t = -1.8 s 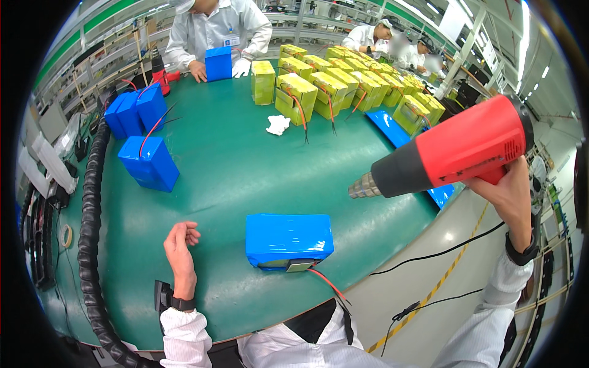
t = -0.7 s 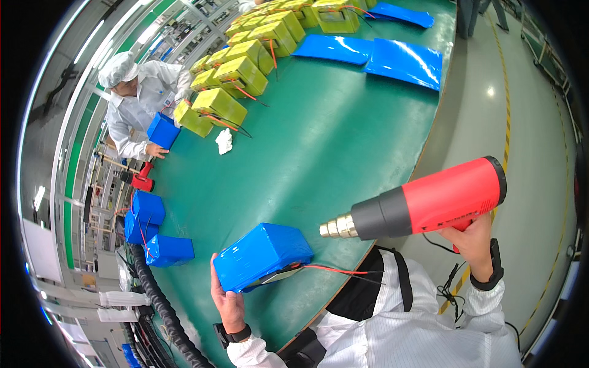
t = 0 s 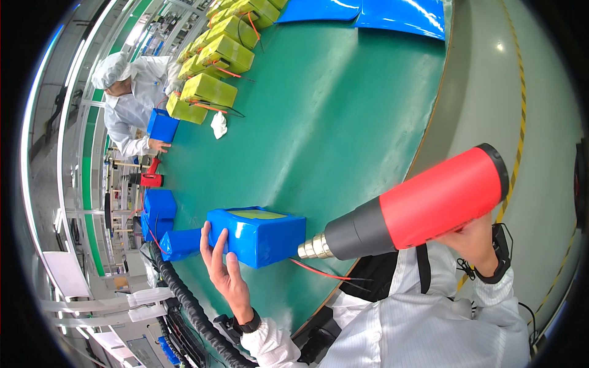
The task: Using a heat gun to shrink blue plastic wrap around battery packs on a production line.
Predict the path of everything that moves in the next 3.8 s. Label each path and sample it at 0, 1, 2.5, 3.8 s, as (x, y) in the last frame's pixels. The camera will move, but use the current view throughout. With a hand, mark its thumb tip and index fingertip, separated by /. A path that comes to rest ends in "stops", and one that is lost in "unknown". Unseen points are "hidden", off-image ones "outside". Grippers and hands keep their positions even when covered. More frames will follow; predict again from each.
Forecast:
red and black heat gun: (419, 209) (421, 238) (425, 238) (422, 216)
left hand: (230, 252)/(224, 230) (209, 268)/(206, 244) (209, 265)/(205, 246) (261, 263)/(215, 227)
right hand: (425, 236)/(435, 207) (431, 259)/(443, 228) (442, 254)/(445, 234) (426, 240)/(445, 210)

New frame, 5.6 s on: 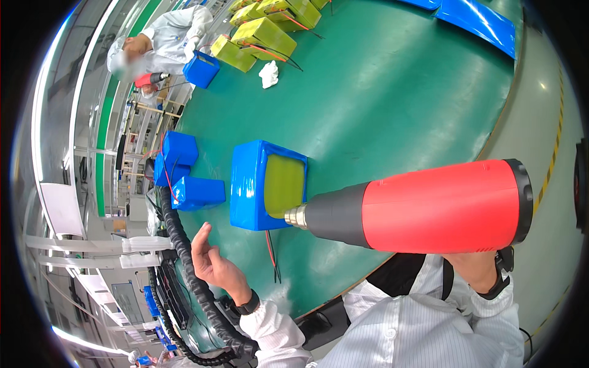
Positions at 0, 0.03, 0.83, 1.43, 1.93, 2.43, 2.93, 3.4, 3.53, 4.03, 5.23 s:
red and black heat gun: (419, 210) (419, 209) (417, 204) (408, 209) (406, 206) (407, 207) (410, 199) (406, 208) (402, 210) (425, 163) (427, 157)
left hand: (216, 247)/(208, 228) (215, 249)/(205, 229) (217, 243)/(211, 227) (222, 237)/(217, 224) (223, 237)/(218, 223) (225, 236)/(221, 221) (238, 236)/(224, 217) (243, 234)/(235, 210) (240, 234)/(234, 210) (261, 223)/(239, 205) (233, 236)/(233, 207)
right hand: (426, 246)/(437, 220) (427, 247)/(438, 221) (428, 239)/(440, 213) (421, 235)/(438, 215) (418, 232)/(435, 213) (417, 229)/(432, 210) (418, 223)/(433, 203) (412, 237)/(429, 211) (410, 237)/(427, 210) (431, 187)/(451, 165) (438, 197)/(456, 166)

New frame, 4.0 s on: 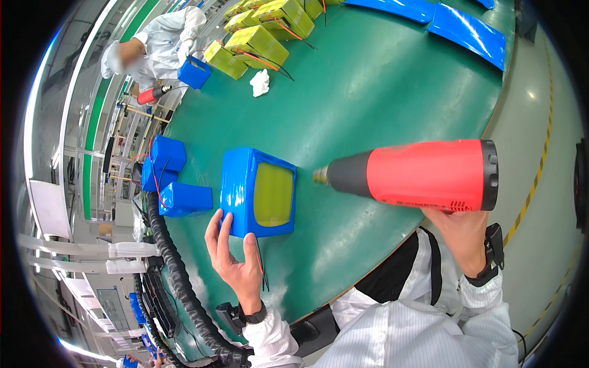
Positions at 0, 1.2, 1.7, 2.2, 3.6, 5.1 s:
red and black heat gun: (414, 174) (416, 168) (416, 170) (413, 162) (411, 150) (399, 172)
battery pack in blue shrink wrap: (258, 192) (255, 196) (259, 194) (259, 195) (257, 198) (259, 205)
left hand: (251, 233)/(229, 215) (223, 246)/(223, 216) (223, 246)/(225, 215) (224, 245)/(225, 215) (223, 243)/(218, 217) (243, 240)/(218, 224)
right hand: (419, 197)/(439, 176) (427, 206)/(444, 176) (428, 212)/(451, 180) (422, 195)/(442, 168) (420, 178)/(437, 150) (408, 200)/(422, 179)

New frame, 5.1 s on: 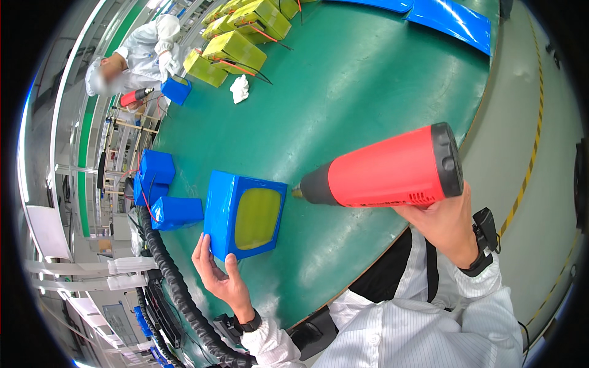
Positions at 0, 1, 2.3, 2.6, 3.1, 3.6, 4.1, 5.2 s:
red and black heat gun: (382, 172) (379, 163) (379, 159) (382, 160) (382, 178) (382, 200) (402, 202) (418, 160)
battery pack in blue shrink wrap: (244, 215) (247, 218) (248, 221) (247, 218) (246, 217) (246, 217) (253, 219) (256, 220)
left hand: (231, 252)/(206, 237) (244, 256)/(213, 244) (247, 258)/(215, 247) (245, 257)/(215, 245) (237, 261)/(215, 245) (241, 259)/(214, 245) (252, 262)/(229, 255) (265, 275)/(198, 202)
right hand: (393, 201)/(407, 177) (394, 190)/(405, 164) (390, 190)/(406, 158) (391, 192)/(405, 160) (395, 205)/(409, 178) (395, 224)/(407, 197) (414, 229)/(427, 201) (429, 195)/(443, 160)

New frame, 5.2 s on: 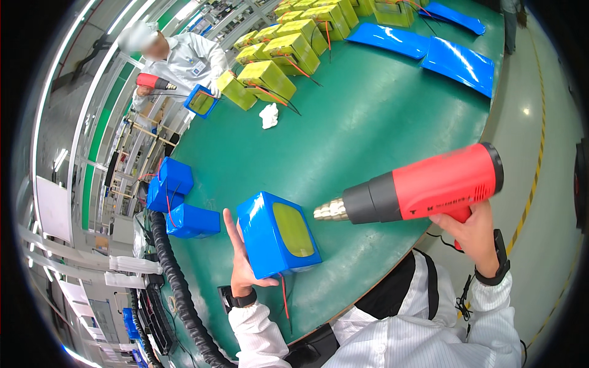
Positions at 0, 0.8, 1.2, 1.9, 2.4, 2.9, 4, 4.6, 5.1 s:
red and black heat gun: (423, 189) (426, 120) (375, 116) (478, 86) (453, 132) (461, 138) (386, 120) (386, 108) (402, 103)
battery pack in blue shrink wrap: (277, 235) (284, 236) (293, 241) (273, 256) (299, 235) (283, 218) (276, 209) (282, 205) (264, 254)
left hand: (280, 285)/(222, 212) (313, 272)/(222, 233) (344, 266)/(245, 255) (301, 270)/(256, 240) (318, 274)/(307, 231) (307, 225)/(288, 192) (303, 203)/(280, 181) (304, 213)/(278, 185) (287, 274)/(246, 251)
right hand: (432, 217)/(444, 188) (448, 158)/(453, 118) (408, 173)/(389, 75) (491, 123)/(484, 121) (467, 164)/(461, 162) (470, 171)/(464, 168) (403, 128)/(392, 165) (396, 127)/(390, 152) (427, 182)/(427, 170)

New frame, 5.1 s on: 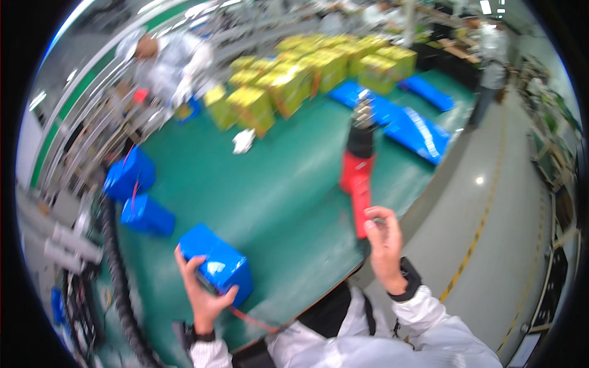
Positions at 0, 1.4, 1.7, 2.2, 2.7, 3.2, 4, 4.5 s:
red and black heat gun: (359, 161) (356, 162) (356, 162) (356, 162) (355, 164) (380, 170) (399, 245) (370, 243)
battery pack in blue shrink wrap: (216, 265) (212, 301) (215, 298) (229, 273) (232, 270) (231, 269) (232, 260) (230, 259)
left hand: (234, 288)/(201, 259) (233, 345)/(188, 299) (236, 340)/(191, 296) (257, 282)/(202, 270) (238, 292)/(220, 269) (247, 290)/(230, 267) (218, 276)/(199, 251) (223, 293)/(195, 270)
right hand: (368, 223)/(369, 215) (265, 329)/(257, 303) (264, 333)/(257, 308) (312, 284)/(308, 273) (364, 196)/(352, 206) (382, 202)/(373, 208) (407, 287)/(409, 273) (395, 275)/(400, 260)

